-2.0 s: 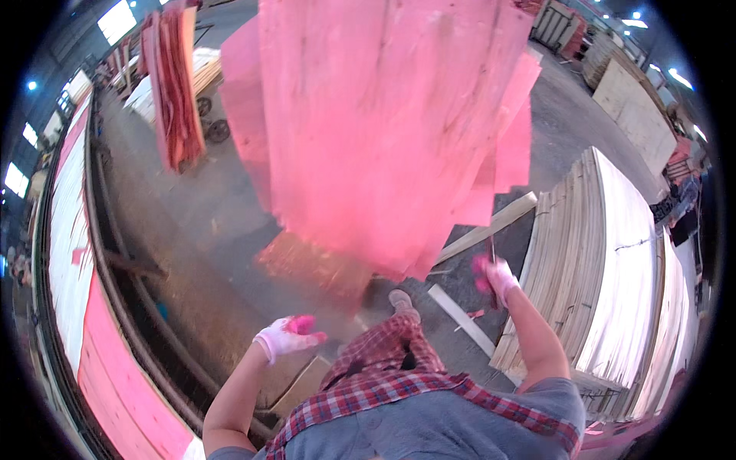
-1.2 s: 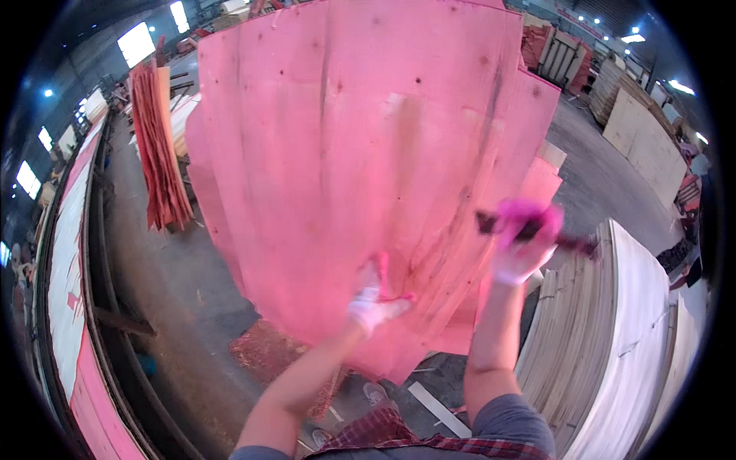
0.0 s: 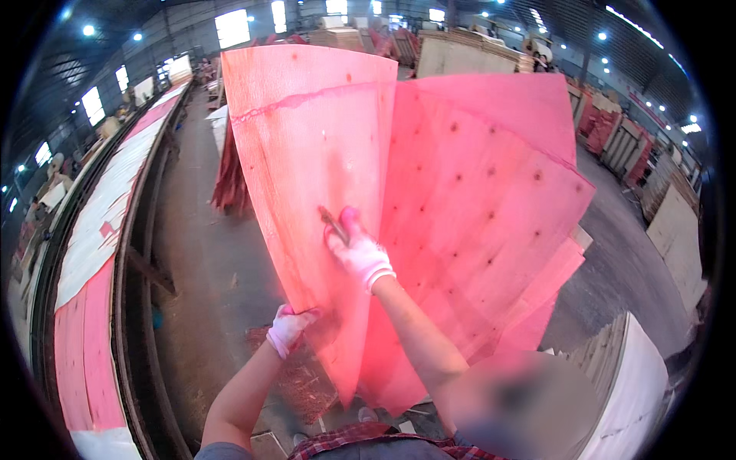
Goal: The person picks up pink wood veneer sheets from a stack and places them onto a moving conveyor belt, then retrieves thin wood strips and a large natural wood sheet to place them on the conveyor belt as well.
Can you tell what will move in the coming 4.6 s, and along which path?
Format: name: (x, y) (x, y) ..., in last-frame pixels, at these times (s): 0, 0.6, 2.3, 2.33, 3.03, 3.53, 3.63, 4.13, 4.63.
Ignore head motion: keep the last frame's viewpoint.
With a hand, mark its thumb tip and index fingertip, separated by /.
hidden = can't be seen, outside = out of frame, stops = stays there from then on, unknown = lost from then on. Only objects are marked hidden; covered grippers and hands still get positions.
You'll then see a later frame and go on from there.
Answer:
pink veneer sheet with a dark blemish: (322, 195) (188, 246) (182, 226) (175, 228) hidden hidden hidden hidden outside
dark-handled knife: (336, 227) (239, 283) (318, 205) (315, 206) (121, 368) hidden hidden (131, 458) (121, 452)
left hand: (319, 314)/(320, 304) (229, 344)/(227, 329) (203, 366)/(202, 355) (205, 371)/(205, 362) outside unknown
right hand: (331, 232)/(348, 214) (238, 289)/(242, 269) (312, 207)/(317, 201) (311, 208)/(317, 201) (76, 345)/(74, 338) unknown

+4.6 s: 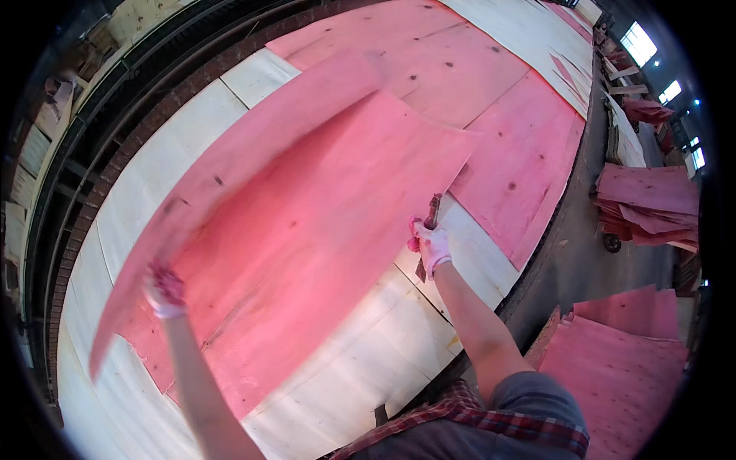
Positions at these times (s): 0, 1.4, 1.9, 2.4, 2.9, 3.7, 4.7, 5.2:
pink veneer sheet with a dark blemish: (282, 236) (144, 94) (222, 201) (236, 194) (238, 202) (225, 217) (222, 190) (222, 190)
dark-handled knife: (428, 236) (154, 161) (369, 238) (367, 207) (377, 239) (402, 215) (351, 343) (479, 435)
right hand: (419, 222)/(419, 228) (167, 127)/(153, 122) (376, 211)/(368, 214) (351, 190)/(354, 190) (368, 222)/(366, 221) (396, 201)/(393, 201) (332, 330)/(328, 334) (489, 429)/(481, 412)

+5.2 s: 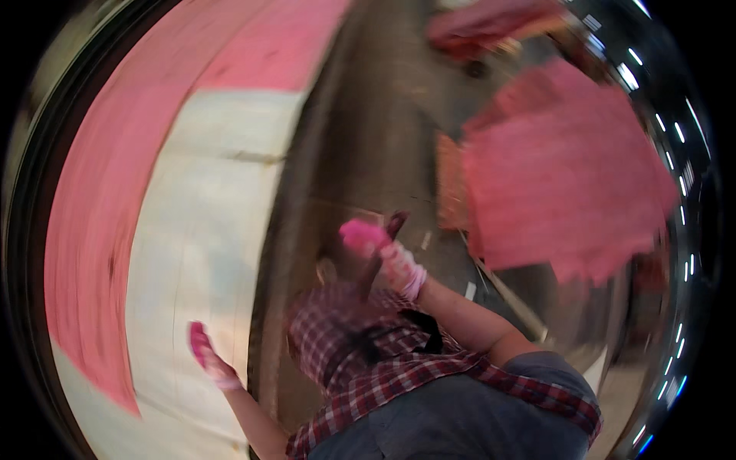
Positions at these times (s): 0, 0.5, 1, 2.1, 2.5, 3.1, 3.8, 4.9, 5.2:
knotty pink veneer sheet: (563, 190) (563, 190) (563, 190) (559, 131) (553, 148) (544, 103) (397, 82) (357, 262) (289, 282)
dark-handled knife: (379, 253) (536, 265) (624, 249) (598, 167) (590, 165) (569, 116) (508, 140) (417, 213) (378, 242)
left hand: (210, 346)/(197, 326) (522, 278)/(516, 278) (591, 241)/(588, 215) (574, 186)/(572, 184) (572, 181)/(566, 172) (537, 137)/(539, 134) (480, 170)/(477, 167) (478, 396)/(464, 377) outside
right hand: (377, 235)/(357, 227) (547, 254)/(540, 242) (630, 245)/(626, 241) (600, 164)/(596, 161) (596, 157)/(592, 153) (567, 113)/(565, 113) (516, 144)/(502, 131) (509, 218)/(479, 212) (365, 249)/(340, 240)

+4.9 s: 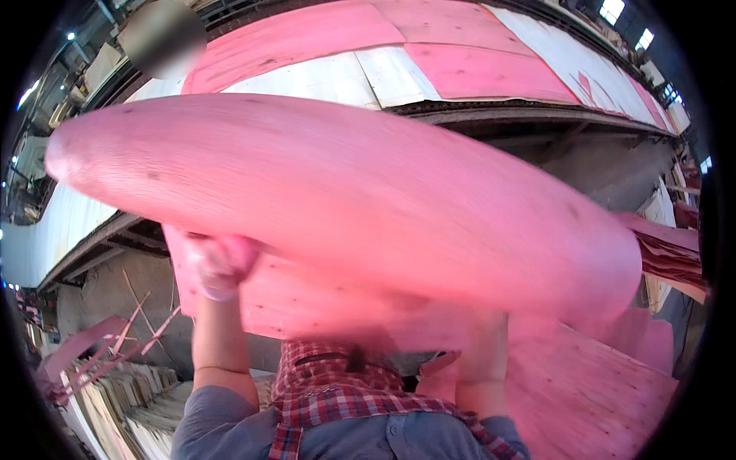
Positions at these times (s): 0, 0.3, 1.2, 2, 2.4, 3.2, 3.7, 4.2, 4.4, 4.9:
knotty pink veneer sheet: (345, 213) (308, 164) (340, 137) (307, 163) (304, 162) (293, 173) (294, 185) (289, 154) (294, 167) (302, 199)
pink veneer offcut strip: hidden hidden hidden hidden hidden hidden hidden (240, 105) (248, 107) (257, 121)
dark-handled knife: (379, 181) (342, 165) (486, 107) (472, 136) (440, 106) (346, 151) (384, 161) (325, 144) (297, 152) (302, 153)
left hand: (223, 217)/(242, 211) (146, 134)/(155, 129) (207, 194)/(218, 205) (246, 189)/(252, 209) (241, 217)/(252, 226) (274, 267)/(289, 255) (279, 287)/(284, 285) (207, 114)/(215, 113) (221, 110)/(227, 110) (232, 127)/(240, 129)
right hand: (403, 219)/(399, 206) (330, 150)/(334, 147) (467, 116)/(469, 113) (461, 128)/(463, 130) (428, 115)/(435, 109) (354, 153)/(351, 141) (372, 171)/(373, 173) (313, 150)/(318, 159) (293, 158)/(301, 164) (296, 160)/(298, 167)

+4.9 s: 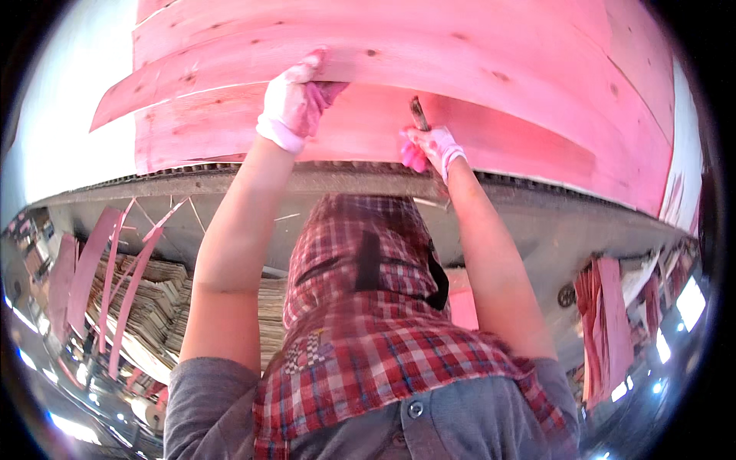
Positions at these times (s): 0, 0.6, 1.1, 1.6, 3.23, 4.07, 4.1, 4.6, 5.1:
knotty pink veneer sheet: (368, 103) (441, 78) outside stops
pink veneer offcut strip: (374, 58) (446, 98) (394, 199) (240, 233) (114, 291) (111, 209) stops
dark-handled knife: (421, 121) (552, 193) (501, 256) (475, 292) (191, 277) (211, 281) (228, 285) (368, 385) (393, 430)
left hand: (311, 56)/(326, 50) (281, 103)/(298, 89) (299, 214)/(305, 199) (297, 312)/(301, 285) (81, 294)/(79, 284) (209, 270)/(221, 265) (217, 277)/(227, 273) (347, 367)/(352, 361) (413, 389)/(426, 387)
right hand: (408, 131)/(405, 139) (556, 180)/(556, 169) (515, 243)/(512, 243) (501, 293)/(499, 289) (169, 264)/(168, 241) (193, 277)/(218, 254) (210, 280)/(240, 261) (376, 401)/(385, 394) (394, 437)/(398, 432)

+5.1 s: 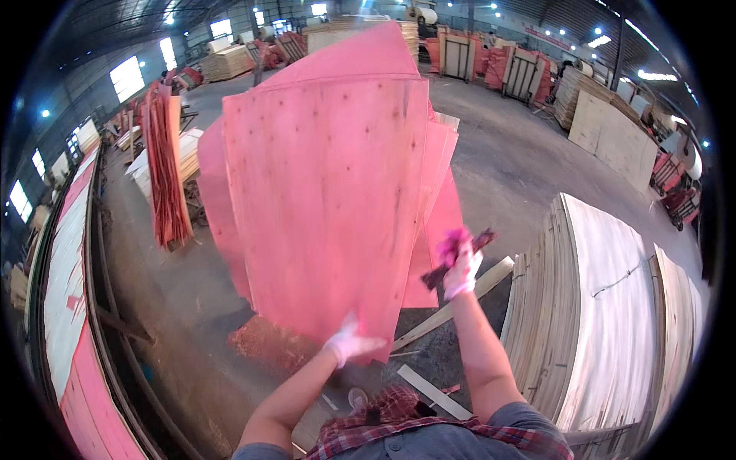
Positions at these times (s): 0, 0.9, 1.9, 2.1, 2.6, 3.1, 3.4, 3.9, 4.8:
pink veneer sheet with a dark streak: (322, 207) (320, 210) (226, 233) (217, 251) (200, 255) (191, 394) (228, 451) outside hidden
dark-handled knife: (458, 259) (367, 181) (227, 234) (191, 254) (180, 292) (217, 442) (294, 456) outside hidden
left hand: (381, 344)/(365, 309) (350, 251)/(350, 244) (248, 312)/(244, 297) (221, 325)/(217, 312) (217, 353)/(212, 341) (292, 457)/(282, 452) outside unknown
right hand: (463, 233)/(450, 236) (358, 172)/(361, 167) (225, 237)/(225, 219) (191, 259)/(198, 233) (181, 304)/(179, 274) (219, 451)/(204, 439) outside outside unknown

